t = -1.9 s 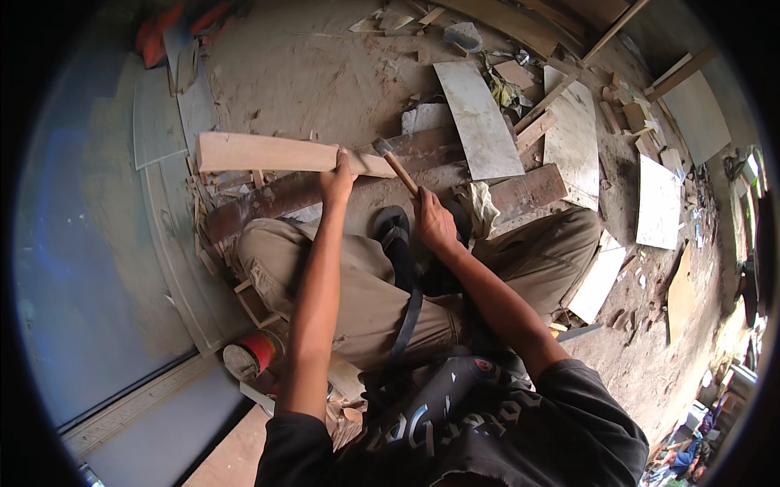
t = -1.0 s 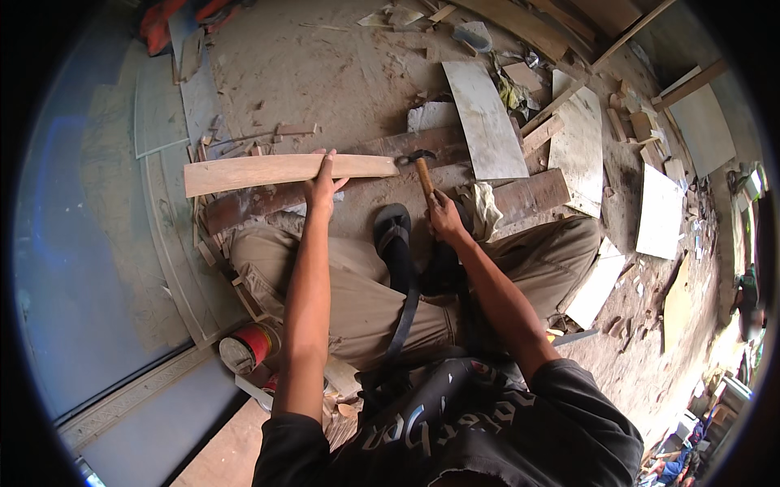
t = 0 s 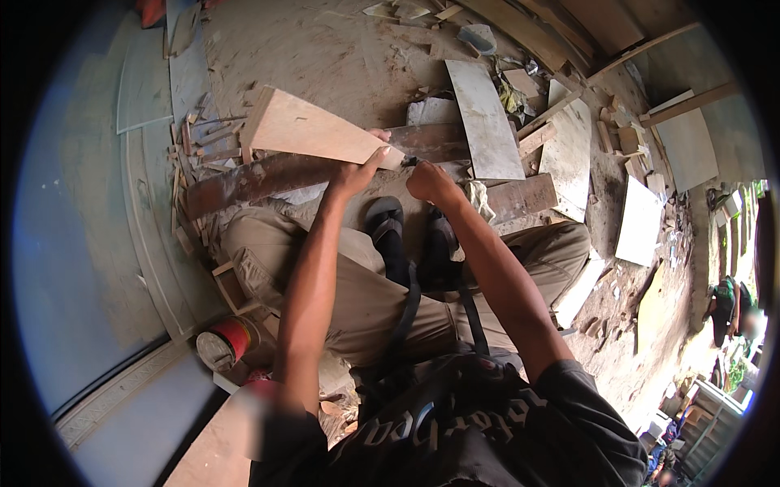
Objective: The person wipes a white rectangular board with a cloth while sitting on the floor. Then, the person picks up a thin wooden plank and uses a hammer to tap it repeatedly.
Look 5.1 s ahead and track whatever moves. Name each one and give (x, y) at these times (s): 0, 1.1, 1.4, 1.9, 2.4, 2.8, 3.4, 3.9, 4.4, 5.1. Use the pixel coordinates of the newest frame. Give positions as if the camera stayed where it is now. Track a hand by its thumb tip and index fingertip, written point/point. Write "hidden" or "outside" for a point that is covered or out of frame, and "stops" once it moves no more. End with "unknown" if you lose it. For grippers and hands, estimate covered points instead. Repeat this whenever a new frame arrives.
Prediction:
light wooden plank: (327, 134) (322, 141) (295, 144) (292, 147) (286, 153) (293, 143) (304, 128) (300, 132) (303, 128) (298, 136)
claw hammer with wooden handle: (414, 167) (407, 184) (439, 174) (425, 172) (413, 167) (404, 162) (398, 166) (410, 172) (402, 171) (410, 162)
left hand: (385, 148)/(386, 138) (374, 144)/(373, 139) (343, 140)/(340, 135) (338, 138)/(334, 132) (331, 142)/(327, 136) (341, 138)/(334, 130) (353, 134)/(351, 127) (352, 134)/(347, 128) (353, 134)/(348, 128) (345, 134)/(343, 130)
right hand: (417, 180)/(417, 182) (406, 196)/(403, 201) (439, 184)/(429, 190) (430, 187)/(414, 201) (415, 183)/(406, 203) (413, 194)/(419, 196) (411, 196)/(419, 195) (419, 202)/(426, 198) (416, 203)/(422, 198) (422, 197)/(427, 192)

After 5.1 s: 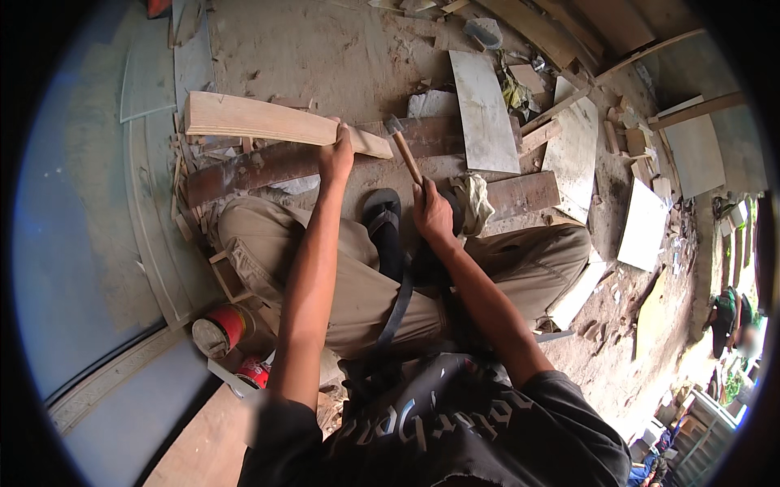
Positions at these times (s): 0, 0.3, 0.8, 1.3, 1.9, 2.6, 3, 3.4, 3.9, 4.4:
light wooden plank: (295, 125) (294, 124) (296, 121) (292, 123) (292, 124) (273, 137) (302, 137) (335, 166) (304, 137) (281, 136)
claw hammer with wooden handle: (407, 153) (405, 157) (403, 161) (401, 159) (414, 162) (439, 154) (417, 156) (420, 153) (401, 154) (440, 176)
left hand: (342, 124)/(340, 119) (342, 126)/(341, 121) (344, 125)/(339, 118) (342, 124)/(341, 120) (341, 125)/(337, 119) (293, 120)/(288, 116) (357, 128)/(353, 121) (384, 144)/(382, 140) (357, 128)/(355, 121) (321, 119)/(316, 110)
right hand: (418, 188)/(424, 183) (417, 192)/(424, 187) (415, 191)/(423, 190) (414, 193)/(421, 190) (418, 186)/(425, 187) (435, 180)/(440, 184) (415, 178)/(418, 181) (413, 164)/(412, 170) (404, 178)/(403, 177) (432, 193)/(434, 197)

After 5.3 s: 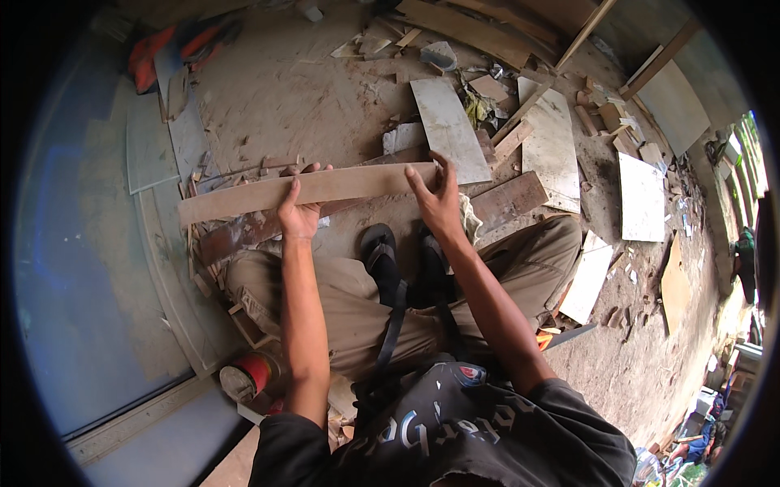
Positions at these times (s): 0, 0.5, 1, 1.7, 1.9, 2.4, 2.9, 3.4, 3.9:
light wooden plank: (311, 187) (310, 189) (298, 181) (329, 186) (338, 186) (330, 143) (336, 229) (315, 195) (329, 190)
claw hammer with wooden handle: hidden hidden (432, 206) (434, 196) (437, 186) (443, 178) (404, 185) (411, 195) (435, 180)
left hand: (295, 180)/(297, 170) (300, 179)/(304, 168) (311, 170)/(300, 172) (333, 187)/(335, 173) (344, 183)/(348, 179) (317, 123)/(351, 117) (338, 194)/(371, 206) (215, 229)/(236, 191) (242, 242)/(263, 187)
right hand: (416, 169)/(431, 158) (418, 182)/(423, 171) (434, 217)/(449, 218) (430, 218)/(438, 223) (431, 210)/(437, 220) (436, 200)/(436, 209) (405, 216)/(413, 214) (408, 216)/(413, 224) (435, 192)/(425, 211)

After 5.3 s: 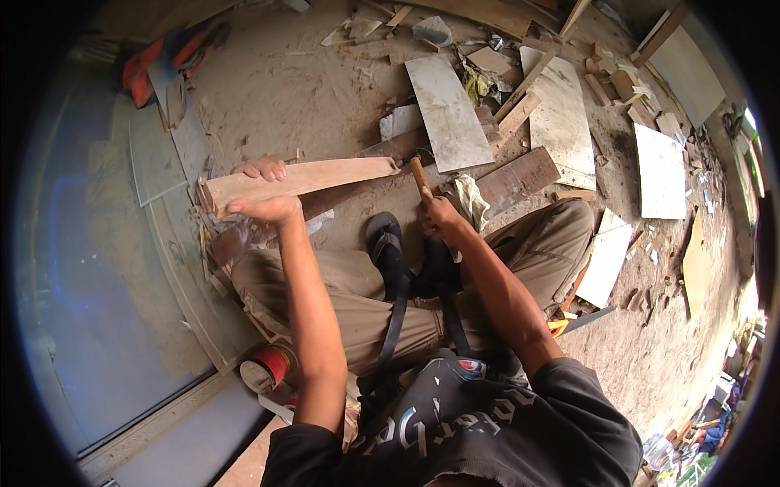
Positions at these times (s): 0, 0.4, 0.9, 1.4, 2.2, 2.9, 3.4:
light wooden plank: (307, 177) (304, 176) (299, 183) (295, 186) (290, 183) (290, 192) (287, 192)
claw hammer with wooden handle: (422, 183) (421, 180) (414, 184) (420, 181) (385, 188) (420, 184) (414, 176)
left hand: (226, 216)/(257, 171) (223, 215)/(254, 172) (207, 228)/(237, 186) (202, 234)/(232, 192) (205, 222)/(237, 183) (198, 244)/(227, 204) (200, 238)/(229, 198)
right hand: (429, 182)/(423, 204) (422, 186)/(415, 207) (417, 186)/(410, 203) (417, 186)/(412, 205) (399, 211)/(412, 214) (418, 190)/(414, 194) (413, 195)/(417, 177)

